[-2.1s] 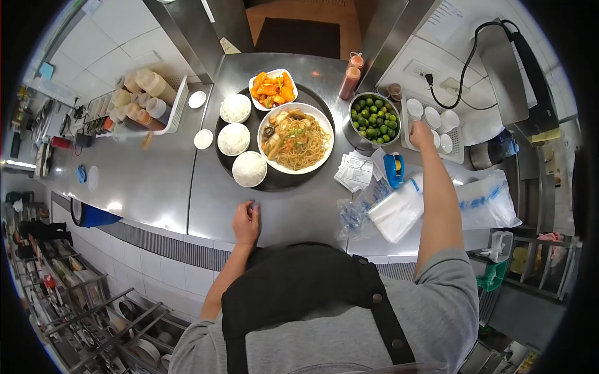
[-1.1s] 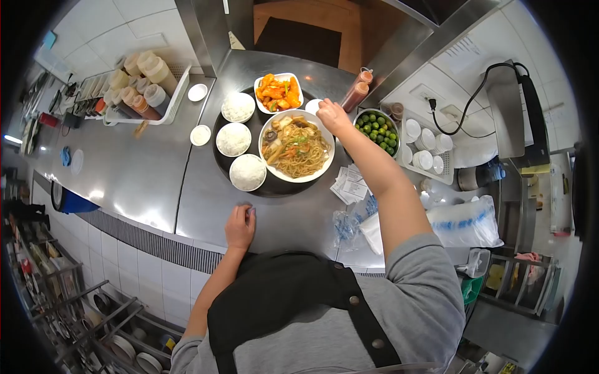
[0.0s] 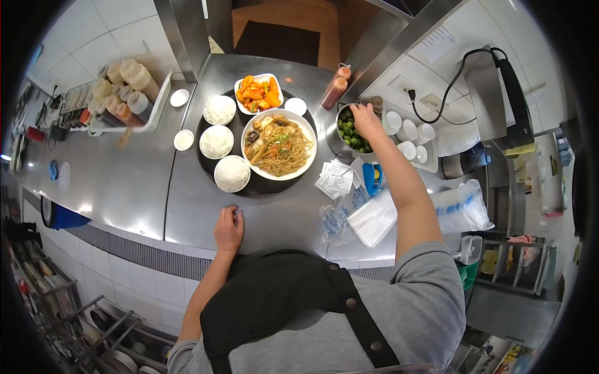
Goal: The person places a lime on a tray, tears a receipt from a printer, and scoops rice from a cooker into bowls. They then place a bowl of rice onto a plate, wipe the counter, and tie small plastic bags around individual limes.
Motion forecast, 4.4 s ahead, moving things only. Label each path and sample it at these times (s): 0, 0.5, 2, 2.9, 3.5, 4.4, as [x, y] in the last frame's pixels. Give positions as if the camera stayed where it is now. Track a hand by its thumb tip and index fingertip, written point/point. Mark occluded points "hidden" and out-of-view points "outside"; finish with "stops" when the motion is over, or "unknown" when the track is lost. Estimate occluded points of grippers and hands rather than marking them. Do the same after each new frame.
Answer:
small green lime: hidden [344, 126] [294, 107] stops
left hand: [241, 215]/[237, 210] [240, 215]/[237, 210] [276, 238]/[279, 213] [271, 236]/[272, 217] [182, 102]/[183, 101] [177, 108]/[178, 104]
right hand: [360, 122]/[352, 109] [343, 130]/[344, 120] [313, 94]/[310, 89] [296, 102]/[297, 98] [283, 231]/[281, 220] [344, 228]/[349, 216]

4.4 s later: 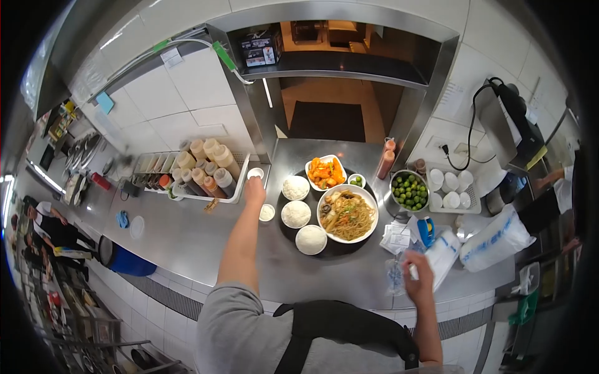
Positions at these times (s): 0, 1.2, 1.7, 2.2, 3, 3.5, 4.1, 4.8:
printed paper receipt: hidden [523, 160] [486, 244] [488, 270] [484, 273] [410, 212] [141, 331] [174, 371]
torn receipt strip: hidden hidden hidden [438, 323] outside hidden hidden hidden
torn receipt slip: hidden hidden hidden hidden hidden hidden [171, 198] [152, 72]
left hand: [259, 185]/[259, 181] [495, 234]/[491, 210] [496, 225]/[501, 222] [487, 268]/[485, 276] [478, 287]/[464, 287] [412, 225]/[401, 238] [140, 322]/[138, 318] [172, 365]/[172, 362]
right hand: [406, 265]/[408, 254] [529, 169]/[539, 151] [476, 286]/[489, 263] [426, 342]/[454, 323] outside [416, 268]/[416, 253] [193, 198]/[182, 195] [155, 72]/[153, 70]

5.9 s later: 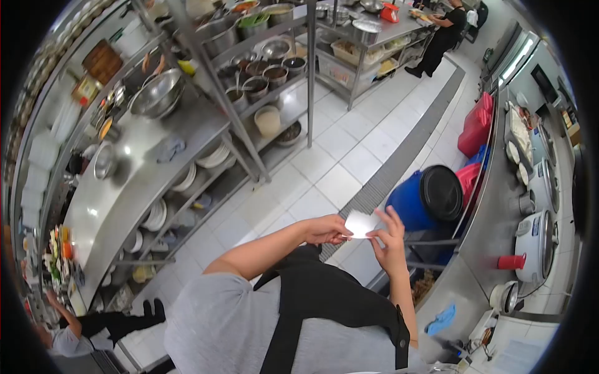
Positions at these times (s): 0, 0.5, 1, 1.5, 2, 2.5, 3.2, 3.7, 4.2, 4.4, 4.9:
printed paper receipt: [359, 224] [373, 148] [378, 107] [392, 238] [407, 158] [445, 77] [422, 0] outside outside hidden hidden
white round plate: hidden hidden hidden hidden [207, 163] [307, 157] [344, 84] [366, 78] [393, 75] [401, 63] [424, 63]
left hand: [351, 234]/[350, 238] [260, 153]/[261, 154] [208, 153]/[211, 155] [209, 152]/[205, 156] [222, 170]/[219, 174] [302, 162]/[297, 165] [337, 93]/[335, 94] [376, 90]/[374, 94] [395, 83]/[393, 85] [397, 67]/[394, 68] [413, 53]/[414, 53]
right hand: [374, 237]/[373, 235] [388, 241]/[393, 242] [383, 108]/[387, 107] [395, 234]/[402, 232] [411, 159]/[415, 162] [451, 79]/[451, 78] [422, 0]/outside outside outside outside [443, 80]/[444, 88]

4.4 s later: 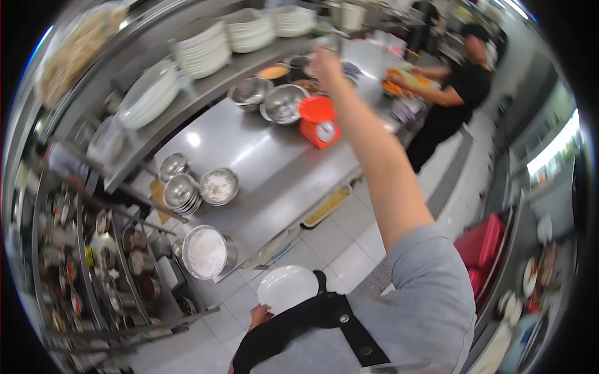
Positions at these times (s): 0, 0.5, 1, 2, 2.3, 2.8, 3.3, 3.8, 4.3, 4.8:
white round plate: [287, 289] [329, 301] outside outside stops
left hand: [269, 308]/[267, 305] [300, 292]/[308, 286] outside outside unknown
right hand: [318, 46]/[313, 55] [350, 338]/[355, 337] outside outside outside outside outside unknown

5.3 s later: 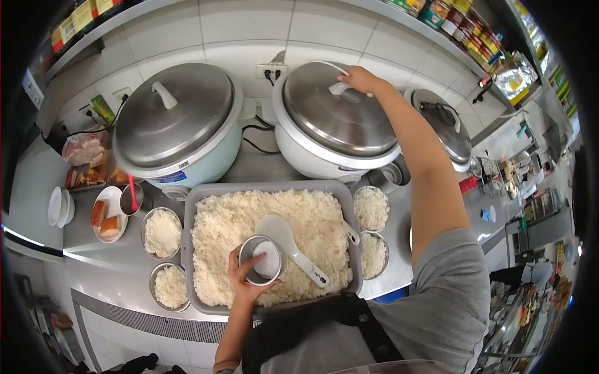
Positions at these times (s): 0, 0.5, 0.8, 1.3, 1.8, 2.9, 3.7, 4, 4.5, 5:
small metal rice cup: [261, 260] [267, 264] [264, 269] [256, 262] [312, 199] [319, 171] [330, 95] [325, 105] [313, 119] [309, 159]
white plastic rice paddle: [335, 68] [259, 28] [167, 72] [218, 47] [328, 101] [330, 127] [336, 90] [339, 70] [332, 111] [338, 115]
large steel rice cooker lid: [339, 108] [273, 77] [200, 97] [206, 103] stops
left hand: [283, 280]/[263, 255] [285, 280]/[266, 254] [285, 283]/[255, 257] [281, 277]/[237, 251] [326, 217]/[287, 173] [335, 185]/[293, 152] [347, 110]/[304, 76] [339, 125]/[291, 76] [333, 132]/[277, 93] [328, 172]/[264, 139]
right hand: [337, 78]/[345, 79] [270, 43]/[270, 43] [176, 80]/[186, 76] [225, 62]/[234, 53] [341, 97]/[335, 95] [331, 133]/[327, 128] [354, 92]/[356, 94] [375, 92]/[368, 73] [369, 126]/[355, 111] [351, 113]/[350, 113]

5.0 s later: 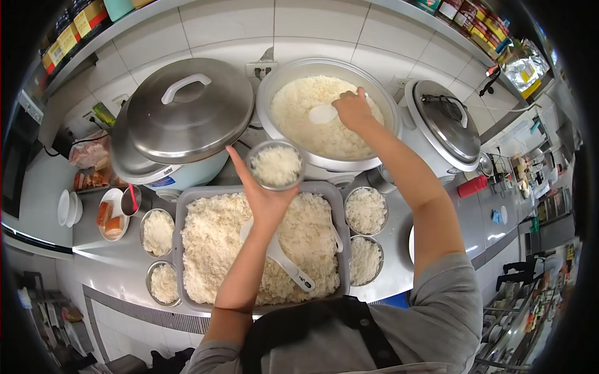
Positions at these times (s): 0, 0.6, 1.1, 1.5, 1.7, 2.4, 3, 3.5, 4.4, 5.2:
small metal rice cup: [276, 165] [300, 179] [300, 133] [311, 109] [300, 116] [297, 137] [270, 154] [248, 193] [198, 251] [189, 254]
white plastic rice paddle: [327, 112] [322, 131] [346, 92] [321, 103] [313, 120] [305, 132] [322, 122] [257, 194] [266, 230] [266, 230]
large steel rice cooker lid: [190, 110] [190, 110] [190, 110] [190, 110] [190, 110] [190, 110] [190, 110] [190, 110] [190, 110] [313, 92]
left hand: [299, 178]/[228, 148] [319, 194]/[262, 161] [323, 147]/[256, 107] [333, 124]/[280, 89] [322, 130]/[265, 95] [314, 156]/[262, 104] [294, 168]/[221, 137] [272, 209]/[203, 175] [224, 254]/[160, 251] [211, 257]/[151, 256]
right hand: [340, 109]/[339, 110] [334, 135]/[333, 129] [359, 97]/[357, 93] [335, 149]/[334, 120] [339, 161]/[330, 132] [333, 159]/[322, 138] [339, 163]/[332, 131] [289, 209]/[265, 199] [207, 161]/[210, 156] [335, 65]/[321, 52]

